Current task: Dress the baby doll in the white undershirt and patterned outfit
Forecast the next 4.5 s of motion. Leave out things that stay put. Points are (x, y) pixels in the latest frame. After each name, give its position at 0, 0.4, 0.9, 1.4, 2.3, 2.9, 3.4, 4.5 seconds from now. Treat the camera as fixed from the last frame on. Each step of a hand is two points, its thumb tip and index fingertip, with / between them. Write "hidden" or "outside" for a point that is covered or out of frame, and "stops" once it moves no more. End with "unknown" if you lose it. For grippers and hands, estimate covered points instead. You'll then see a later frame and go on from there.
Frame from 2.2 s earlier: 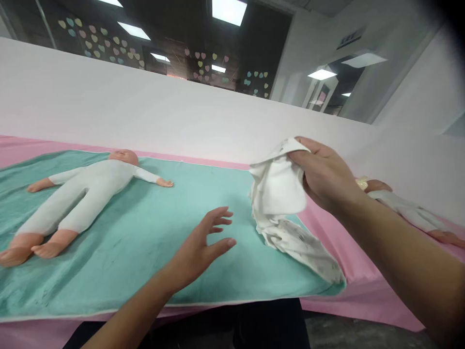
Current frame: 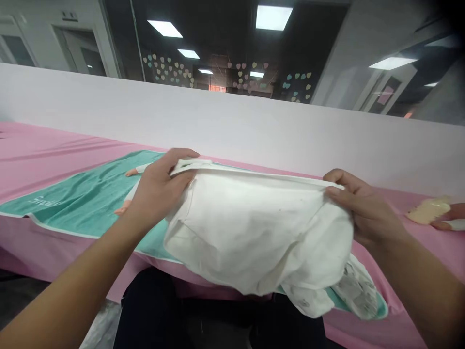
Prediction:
white patterned baby shirt: (258, 231) (262, 213) (292, 218) (213, 247) (245, 220) (237, 210) (238, 213) (244, 212)
left hand: (194, 171)/(199, 160) (203, 156)/(211, 159) (247, 210)/(253, 204) (226, 279)/(238, 283) (206, 175)/(213, 172) (215, 181)/(209, 180) (234, 197)/(233, 194) (242, 209)/(246, 205)
right hand: (323, 191)/(328, 192) (322, 189)/(326, 188) (320, 111)/(311, 110) (217, 244)/(209, 235) (283, 191)/(281, 190) (273, 190)/(279, 193) (243, 200)/(246, 195) (289, 201)/(292, 204)

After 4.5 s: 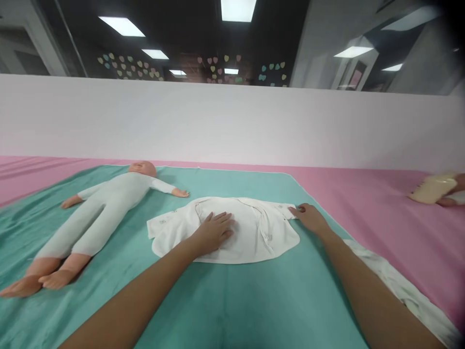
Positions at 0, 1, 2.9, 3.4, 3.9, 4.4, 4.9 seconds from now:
baby doll with white cloth body: (116, 196) (116, 196) (132, 196) (245, 226) (244, 225) (244, 229) (250, 226)
white patterned baby shirt: (236, 231) (218, 234) (218, 234) (218, 234) (218, 234) (207, 240) (195, 236)
left hand: (232, 232)/(237, 223) (224, 225)/(227, 217) (110, 201)/(129, 198) (239, 239)/(238, 221) (194, 203)/(195, 199) (185, 211)/(181, 214) (174, 199)/(172, 208)
right hand: (290, 207)/(294, 209) (245, 232)/(240, 218) unknown

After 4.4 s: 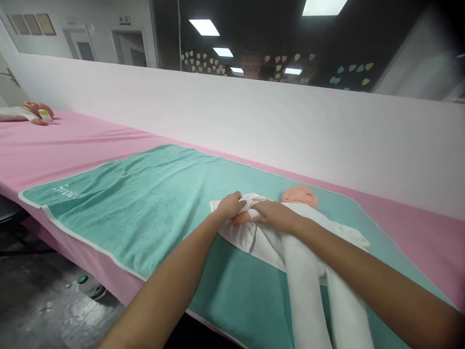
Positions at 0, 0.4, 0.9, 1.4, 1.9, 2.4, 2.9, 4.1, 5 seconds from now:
baby doll with white cloth body: (309, 242) (314, 242) (312, 233) (302, 235) (289, 231) (284, 233) (289, 236) (292, 237) (278, 231)
white patterned baby shirt: (262, 238) (259, 231) (269, 235) (273, 233) (293, 227) (326, 217) (326, 217) (388, 274) (360, 252)
left hand: (246, 203)/(241, 205) (245, 190)/(241, 196) (278, 203)/(275, 208) (267, 199)/(260, 207) unknown
right hand: (253, 219)/(250, 213) (258, 205)/(259, 202) (261, 213)/(261, 210) (336, 219)/(326, 223) (320, 221)/(302, 205) (312, 221)/(300, 217) (356, 240)/(333, 229) (366, 224)/(340, 223) (369, 219)/(363, 224)

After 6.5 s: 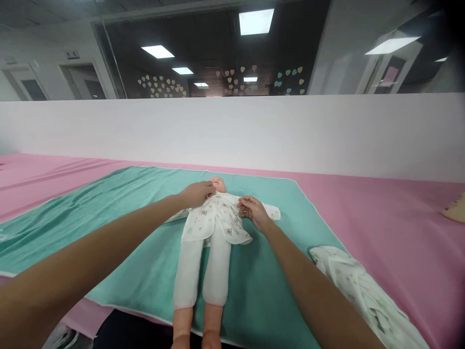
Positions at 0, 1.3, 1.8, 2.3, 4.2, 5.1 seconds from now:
white patterned baby pants: (363, 296) (363, 296) (371, 343) hidden outside outside
left hand: (207, 196)/(210, 198) (189, 201)/(189, 199) (177, 221)/(180, 226) outside outside unknown
right hand: (241, 200)/(240, 202) (250, 224)/(251, 234) (313, 259)/(323, 273) unknown

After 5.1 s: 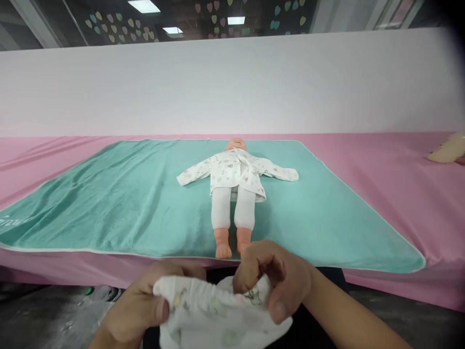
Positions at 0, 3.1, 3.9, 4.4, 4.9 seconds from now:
white patterned baby pants: (218, 312) (247, 284) (246, 262) (261, 255) (253, 242)
right hand: (265, 332)/(251, 302) (257, 276)/(246, 262) (251, 243)/(247, 236) (265, 234)/(260, 232) (270, 219)/(267, 218)

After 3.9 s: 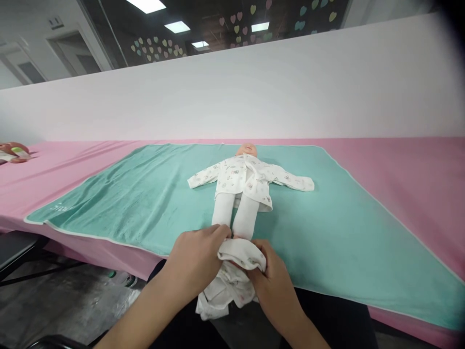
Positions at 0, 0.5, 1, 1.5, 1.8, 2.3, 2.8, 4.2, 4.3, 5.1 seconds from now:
white patterned baby pants: (231, 276) (244, 273) (242, 256) (235, 234) (240, 229) (237, 223) (233, 224) (224, 228) (226, 226) (235, 228)
left hand: (215, 249)/(226, 246) (242, 259)/(247, 237) (240, 215)/(240, 213) (219, 185)/(216, 191) (229, 187)/(229, 189) (226, 191)/(228, 195) (223, 180)/(221, 187) (227, 190)/(226, 194) (229, 192)/(227, 196) (229, 209)/(237, 203)
right hand: (245, 256)/(243, 248) (259, 248)/(256, 245) (271, 232)/(269, 230) (279, 228)/(264, 218) (274, 209)/(266, 213) (234, 194)/(233, 195) (232, 198)/(227, 197) (231, 224)/(222, 212) (232, 219)/(223, 208) (237, 205)/(228, 203)

